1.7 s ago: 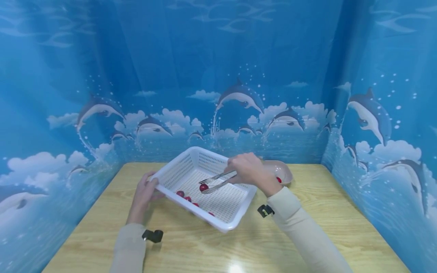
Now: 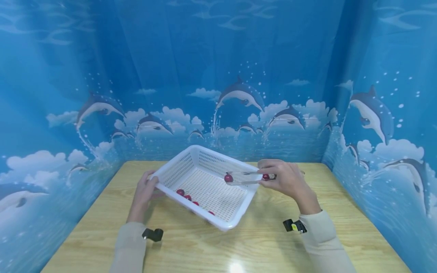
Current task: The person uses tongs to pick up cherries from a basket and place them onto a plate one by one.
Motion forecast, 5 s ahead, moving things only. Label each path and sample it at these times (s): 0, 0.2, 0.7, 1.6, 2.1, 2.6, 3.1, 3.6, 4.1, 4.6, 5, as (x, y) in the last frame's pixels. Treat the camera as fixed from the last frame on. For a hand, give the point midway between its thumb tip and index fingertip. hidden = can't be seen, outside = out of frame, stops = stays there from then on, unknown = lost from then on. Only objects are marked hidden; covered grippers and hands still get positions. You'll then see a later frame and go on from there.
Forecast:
metal tongs: (259, 177) (260, 176) (269, 175) (285, 169) (292, 167) (294, 167) (298, 171) (298, 175) stops
red cherry: (229, 178) (230, 179) (236, 174) (250, 164) (259, 160) (263, 159) (269, 162) (270, 167) (271, 169) (271, 174) (271, 174)
right hand: (257, 179) (258, 179) (264, 176) (282, 170) (288, 168) (290, 167) (294, 171) (295, 174) stops

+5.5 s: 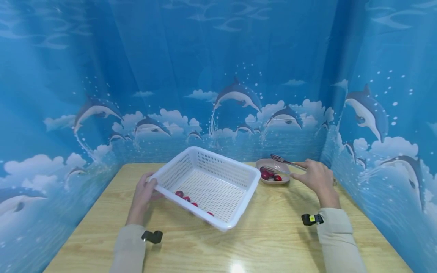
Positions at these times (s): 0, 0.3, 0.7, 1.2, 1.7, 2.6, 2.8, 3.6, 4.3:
metal tongs: (297, 170) (295, 168) (292, 167) (279, 167) (259, 175) (232, 193) (227, 194) (219, 194) (233, 182)
red cherry: (210, 215) (210, 215) (210, 215) (210, 215) (210, 215) (210, 215) (210, 215) (208, 211) (207, 197)
right hand: (293, 170) (291, 168) (287, 167) (275, 168) (254, 178) (230, 195) (227, 195) (219, 194) (230, 183)

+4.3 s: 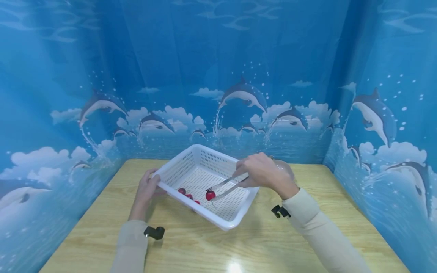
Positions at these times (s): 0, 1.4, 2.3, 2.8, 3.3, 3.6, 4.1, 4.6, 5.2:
metal tongs: (237, 181) (261, 179) (270, 174) (278, 171) (286, 169) (292, 169) (299, 169) (304, 170) (310, 175)
red cherry: (210, 196) (226, 181) (236, 173) (244, 169) (252, 165) (257, 163) (264, 163) (271, 163) (281, 164)
right hand: (234, 183) (259, 181) (267, 175) (278, 172) (285, 171) (290, 171) (296, 171) (302, 172) (306, 174)

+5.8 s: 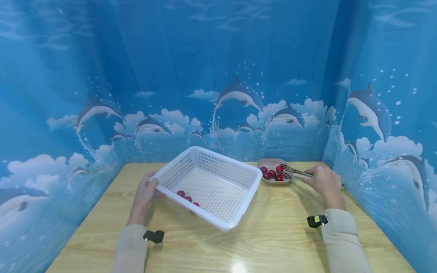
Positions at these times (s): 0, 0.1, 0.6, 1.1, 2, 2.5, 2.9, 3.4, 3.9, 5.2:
metal tongs: (307, 176) (306, 176) (304, 178) (306, 179) (300, 171) (294, 171) (291, 168) (270, 171) (244, 168) (211, 167)
right hand: (302, 176) (302, 176) (300, 178) (301, 177) (293, 171) (289, 171) (287, 168) (264, 171) (235, 171) (207, 170)

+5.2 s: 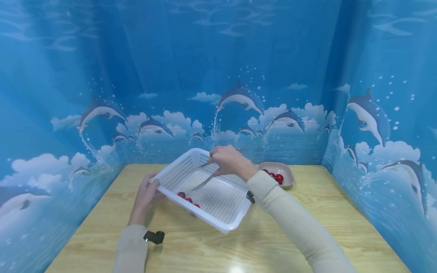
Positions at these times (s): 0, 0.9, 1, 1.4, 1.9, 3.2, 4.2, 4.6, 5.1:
metal tongs: (212, 168) (196, 177) (195, 177) (194, 178) (193, 178) (205, 168) (232, 172) (238, 174) (242, 179)
red cherry: (182, 195) (182, 195) (182, 195) (179, 193) (178, 192) (182, 180) (201, 177) (207, 177) (210, 181)
right hand: (208, 172) (195, 180) (193, 181) (192, 181) (192, 181) (205, 172) (232, 175) (238, 177) (242, 181)

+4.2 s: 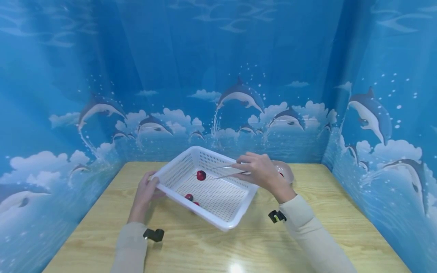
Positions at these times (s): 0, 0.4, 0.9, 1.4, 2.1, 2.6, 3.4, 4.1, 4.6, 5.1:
metal tongs: (231, 171) (238, 172) (242, 177) (246, 177) (262, 171) (275, 168) (290, 166) (298, 171) (301, 175) (301, 177)
red cherry: (201, 175) (207, 176) (210, 179) (213, 178) (228, 167) (240, 161) (257, 157) (268, 162) (272, 166) (274, 167)
right hand: (232, 173) (238, 175) (242, 179) (245, 180) (260, 173) (274, 169) (288, 168) (296, 172) (299, 176) (299, 177)

